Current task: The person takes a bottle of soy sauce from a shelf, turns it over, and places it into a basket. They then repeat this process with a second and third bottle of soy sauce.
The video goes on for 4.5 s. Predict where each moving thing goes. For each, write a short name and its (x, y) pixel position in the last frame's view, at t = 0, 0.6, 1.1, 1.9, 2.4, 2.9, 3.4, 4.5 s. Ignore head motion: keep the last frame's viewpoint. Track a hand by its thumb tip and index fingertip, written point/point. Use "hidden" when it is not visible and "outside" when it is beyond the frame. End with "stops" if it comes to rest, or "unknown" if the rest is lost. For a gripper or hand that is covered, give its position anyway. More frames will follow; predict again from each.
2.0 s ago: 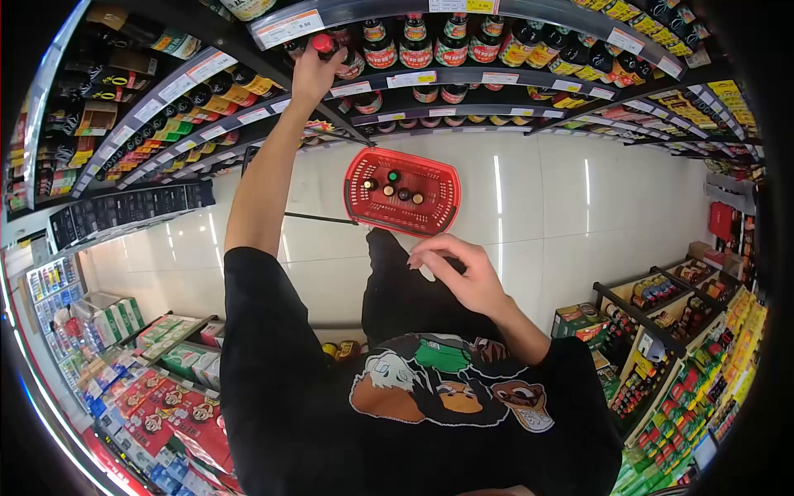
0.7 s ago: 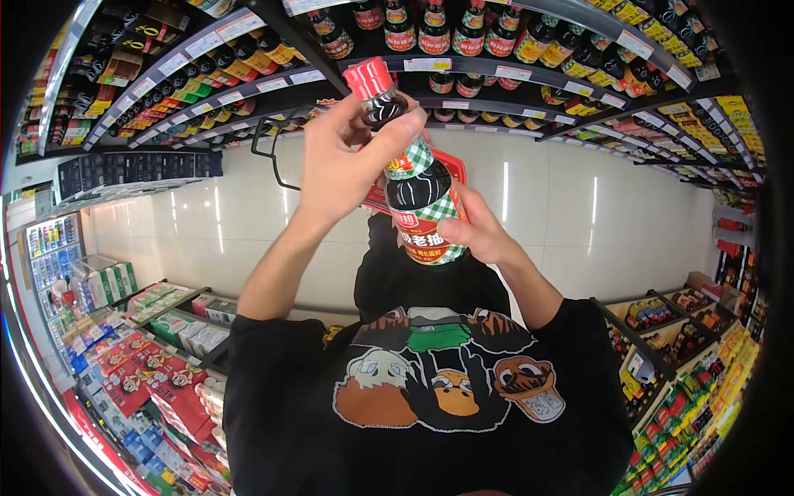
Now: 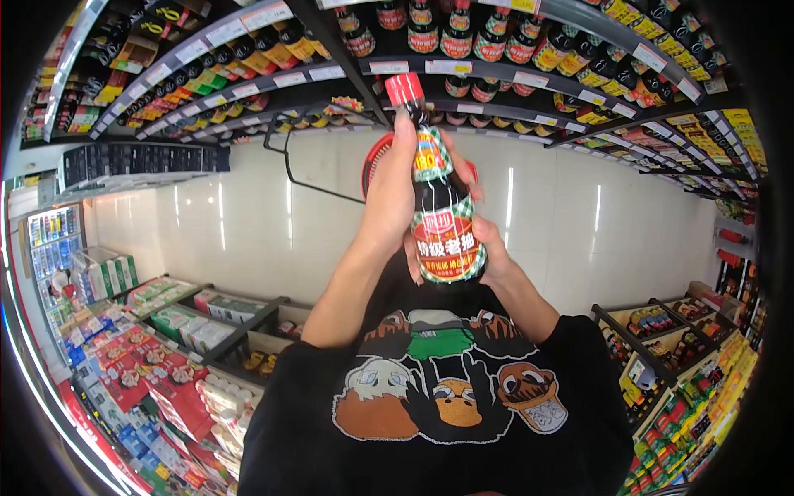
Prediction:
red-capped dark soy sauce bottle with dark red label: (437, 192) (334, 167) (311, 157) (303, 158) (301, 154) (302, 156) (306, 161) (288, 168)
left hand: (392, 119)/(449, 147) (282, 109)/(344, 123) (253, 116)/(326, 113) (257, 121)/(315, 124) (257, 118)/(313, 124) (258, 123)/(313, 131) (262, 129)/(320, 135) (282, 144)/(285, 128)
right hand: (480, 214)/(410, 230) (341, 227)/(360, 175) (323, 216)/(329, 185) (304, 210)/(335, 153) (298, 208)/(336, 151) (301, 224)/(338, 153) (297, 236)/(338, 164) (292, 231)/(331, 161)

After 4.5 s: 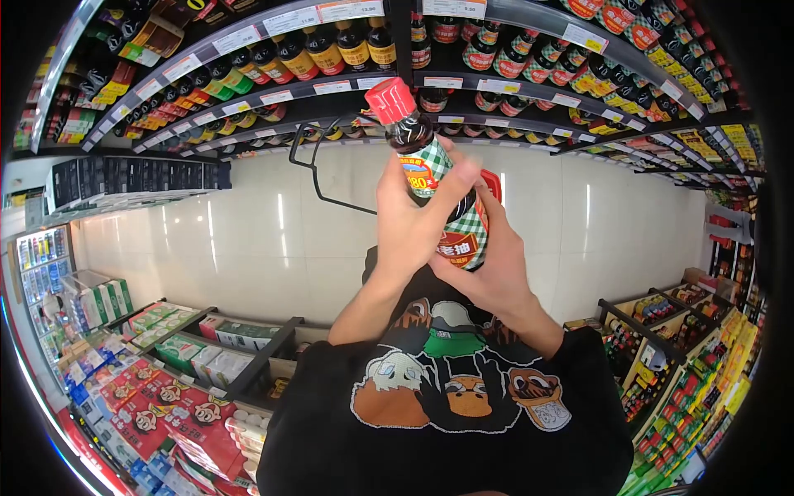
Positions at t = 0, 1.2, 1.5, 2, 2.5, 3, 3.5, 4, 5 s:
red-capped dark soy sauce bottle with dark red label: (440, 192) (473, 236) (487, 277) (481, 276) (465, 243) (502, 180) (493, 179) (487, 187) (487, 195)
left hand: (468, 169)/(449, 148) (490, 236)/(483, 200) (516, 316)/(512, 282) (510, 321)/(507, 281) (475, 259)/(486, 241) (474, 123)/(527, 136) (495, 157)/(516, 162) (478, 161)/(517, 177) (473, 172)/(521, 180)
right hand: (429, 261)/(471, 185) (452, 278)/(474, 216) (443, 271)/(477, 214) (443, 262)/(474, 209) (453, 299)/(469, 215) (505, 246)/(473, 203) (510, 223)/(481, 176) (504, 236)/(464, 191) (493, 257)/(481, 184)

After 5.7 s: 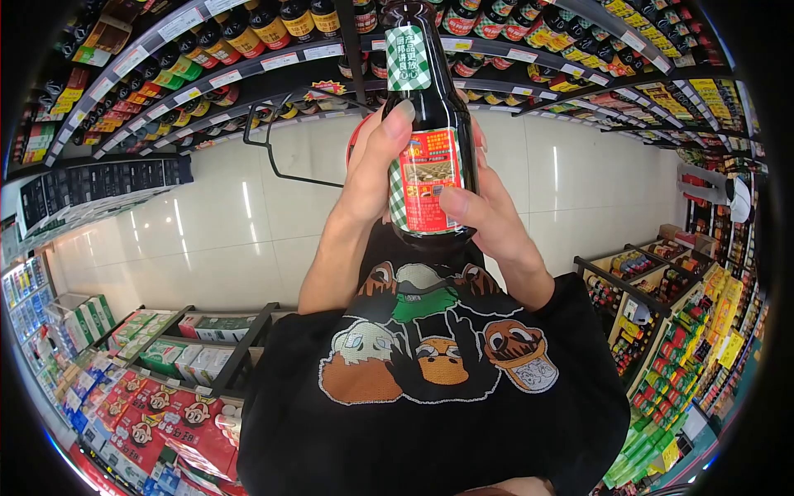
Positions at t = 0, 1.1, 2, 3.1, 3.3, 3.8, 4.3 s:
red-capped dark soy sauce bottle with dark red label: (423, 130) (419, 111) (427, 124) (451, 123) (448, 137) (460, 152) (458, 162)
left hand: (390, 102)/(460, 99) (426, 96)/(419, 98) (408, 88)/(441, 91) (407, 91)/(435, 99) (395, 80)/(451, 83) (456, 79)/(471, 94) (450, 85)/(471, 102)
right hand: (436, 194)/(422, 131) (419, 186)/(432, 127) (475, 178)/(426, 147) (495, 147)/(426, 146) (511, 161)/(412, 169) (475, 203)/(451, 219) (473, 207)/(441, 230)

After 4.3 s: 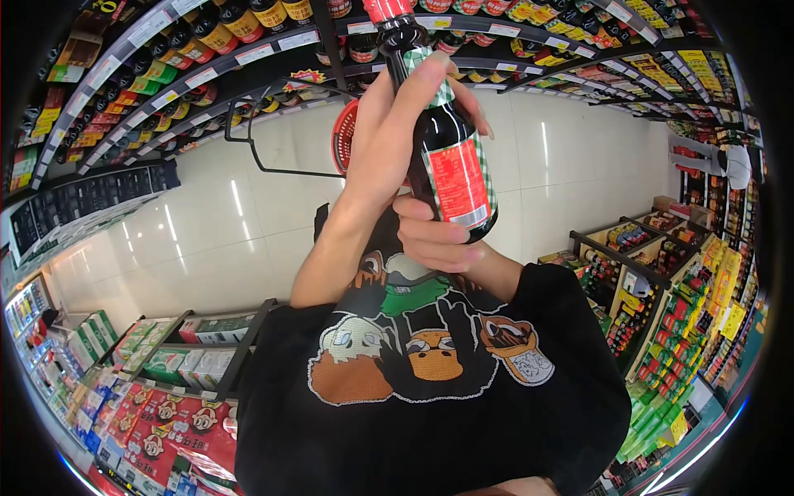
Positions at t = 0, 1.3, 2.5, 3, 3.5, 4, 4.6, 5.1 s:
red-capped dark soy sauce bottle with dark red label: (442, 136) (460, 187) (426, 162) (422, 161) (414, 162) (414, 159) stops
left hand: (426, 54)/(451, 72) (480, 176)/(475, 171) (435, 166)/(425, 159) (426, 169)/(419, 160) (418, 170)/(414, 162) (420, 168)/(415, 160) stops
right hand: (462, 184)/(429, 211) (454, 199)/(442, 166) (430, 176)/(432, 158) (433, 168)/(436, 165) (439, 153)/(437, 153) stops

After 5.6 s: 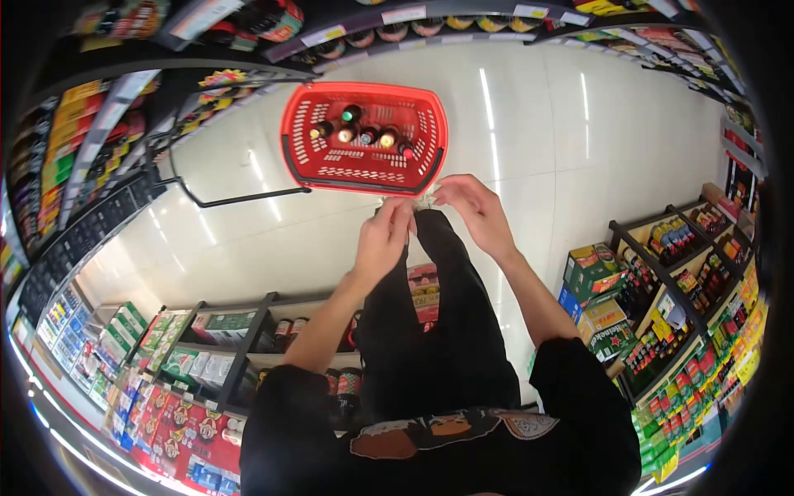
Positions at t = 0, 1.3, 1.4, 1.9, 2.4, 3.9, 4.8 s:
left hand: (405, 208)/(411, 207) (327, 464)/(347, 448) (348, 468)/(368, 457) (622, 391)/(636, 417) (710, 313)/(728, 320) unknown
right hand: (449, 193)/(440, 185) outside outside/(612, 477) unknown

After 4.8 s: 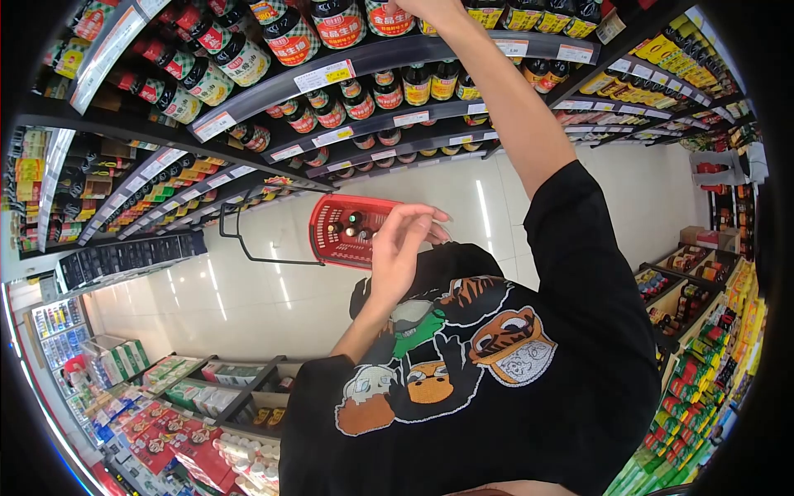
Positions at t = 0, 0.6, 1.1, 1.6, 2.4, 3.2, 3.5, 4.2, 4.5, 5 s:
red-capped light soy sauce bottle with orange label: (388, 12) (385, 13) (384, 14) (382, 153) (390, 186) (415, 189) (417, 201) (419, 220) (421, 233) (413, 218)
left hand: (425, 219)/(433, 212) (403, 214)/(415, 208) (399, 213)/(408, 205) (318, 178)/(362, 146) (339, 196)/(403, 185) (366, 194)/(440, 186) (355, 201)/(447, 201) (362, 209)/(466, 242) (362, 205)/(449, 211) (443, 253)/(412, 207)
right hand: outside outside outside (352, 137)/(349, 115) (374, 105)/(332, 156) (399, 110)/(370, 156) (389, 130)/(369, 164) (397, 117)/(332, 136) (390, 175)/(370, 186) (376, 163)/(360, 158)

